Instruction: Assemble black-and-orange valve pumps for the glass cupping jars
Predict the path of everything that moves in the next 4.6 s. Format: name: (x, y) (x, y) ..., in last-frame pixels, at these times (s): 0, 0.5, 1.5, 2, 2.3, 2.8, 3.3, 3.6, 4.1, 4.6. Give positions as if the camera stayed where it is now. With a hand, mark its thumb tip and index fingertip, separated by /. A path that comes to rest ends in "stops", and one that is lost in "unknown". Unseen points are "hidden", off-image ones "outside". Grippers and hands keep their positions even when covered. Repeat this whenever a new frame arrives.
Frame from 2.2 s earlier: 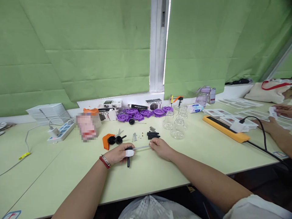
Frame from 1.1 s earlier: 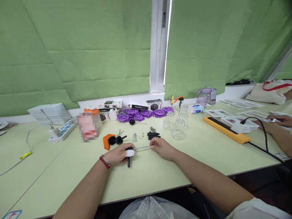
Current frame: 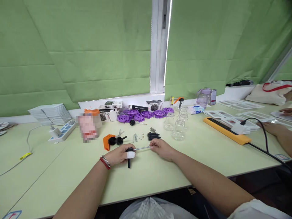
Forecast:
left hand: (136, 154)/(135, 154) (136, 155)/(136, 153) (136, 155)/(136, 153) (136, 155)/(136, 152) (136, 155)/(136, 153) (136, 154)/(136, 152) (136, 152)/(137, 149) (137, 152)/(136, 146) stops
right hand: (150, 148)/(151, 148) (150, 146)/(153, 150) (150, 147)/(152, 148) (151, 146)/(150, 145) (151, 146)/(151, 147) (151, 144)/(152, 149) (151, 144)/(151, 145) (150, 143)/(153, 147) (151, 142)/(151, 143) (151, 140)/(151, 142)

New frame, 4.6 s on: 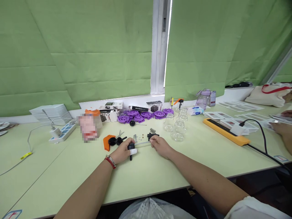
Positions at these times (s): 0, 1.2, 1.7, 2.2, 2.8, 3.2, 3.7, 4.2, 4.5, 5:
black pump head with metal rod: (131, 147) (135, 138) (132, 124) (135, 124) stops
black pump head with metal rod: (119, 141) hidden (120, 141) (121, 140) (121, 133) (123, 137) (129, 148) (130, 149) stops
left hand: (137, 150)/(135, 145) (130, 143)/(127, 138) (122, 144)/(121, 137) (123, 143)/(123, 139) (124, 136)/(122, 129) (127, 140)/(126, 132) (123, 154)/(134, 148) (124, 154)/(135, 150) (125, 154)/(135, 150) (125, 157)/(136, 150)
right hand: (151, 141)/(151, 143) (153, 132)/(152, 135) (147, 125)/(147, 125) (148, 126)/(148, 126) (145, 138)/(143, 136) (144, 137)/(143, 138) (151, 142)/(152, 142) (150, 145)/(151, 143) stops

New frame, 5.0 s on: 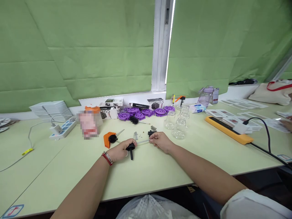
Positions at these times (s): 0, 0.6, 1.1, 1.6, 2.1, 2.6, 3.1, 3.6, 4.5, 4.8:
left hand: (125, 154)/(136, 148) (135, 146)/(137, 142) stops

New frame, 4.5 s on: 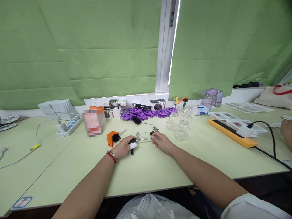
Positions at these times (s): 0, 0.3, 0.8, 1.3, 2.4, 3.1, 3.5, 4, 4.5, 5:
black pump head with metal rod: (133, 142) (133, 143) (133, 143) (132, 143) (144, 117) (143, 120) stops
black pump head with metal rod: (115, 137) (115, 137) (115, 137) (115, 137) (118, 137) (119, 137) (121, 137) (125, 135) (129, 143) (132, 145)
left hand: (137, 144)/(138, 142) (137, 144)/(138, 142) (138, 144)/(139, 142) (137, 145)/(138, 142) (118, 137)/(117, 134) (119, 139)/(121, 136) (121, 138)/(123, 134) (127, 138)/(127, 132) (133, 146)/(133, 142) (136, 149)/(137, 144)
right hand: (152, 137)/(152, 139) (152, 138)/(153, 141) (152, 139)/(153, 141) (151, 141)/(149, 142) (155, 122)/(155, 122) (155, 123)/(155, 123) (148, 126)/(147, 127) (146, 133)/(145, 133) (152, 140)/(152, 139) (153, 141)/(153, 140)

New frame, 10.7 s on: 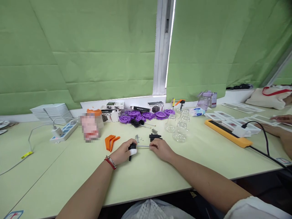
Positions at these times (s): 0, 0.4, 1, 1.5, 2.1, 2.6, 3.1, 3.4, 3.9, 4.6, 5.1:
black pump head with metal rod: (133, 148) (132, 146) (145, 115) (145, 119) (147, 119) stops
left hand: (136, 151)/(137, 146) (136, 150)/(137, 143) (132, 141)/(129, 132) (133, 142)/(131, 134) (133, 145)/(131, 137) (133, 147)/(131, 138) (134, 153)/(130, 141) (136, 154)/(129, 141) (136, 155)/(130, 141) (135, 154)/(129, 141) (136, 153)/(131, 137)
right hand: (151, 147)/(149, 148) (149, 148)/(149, 152) (154, 122)/(154, 124) (155, 125)/(155, 125) (156, 127)/(156, 126) (158, 126)/(155, 126) (156, 148)/(160, 135) (157, 150)/(163, 139) unknown

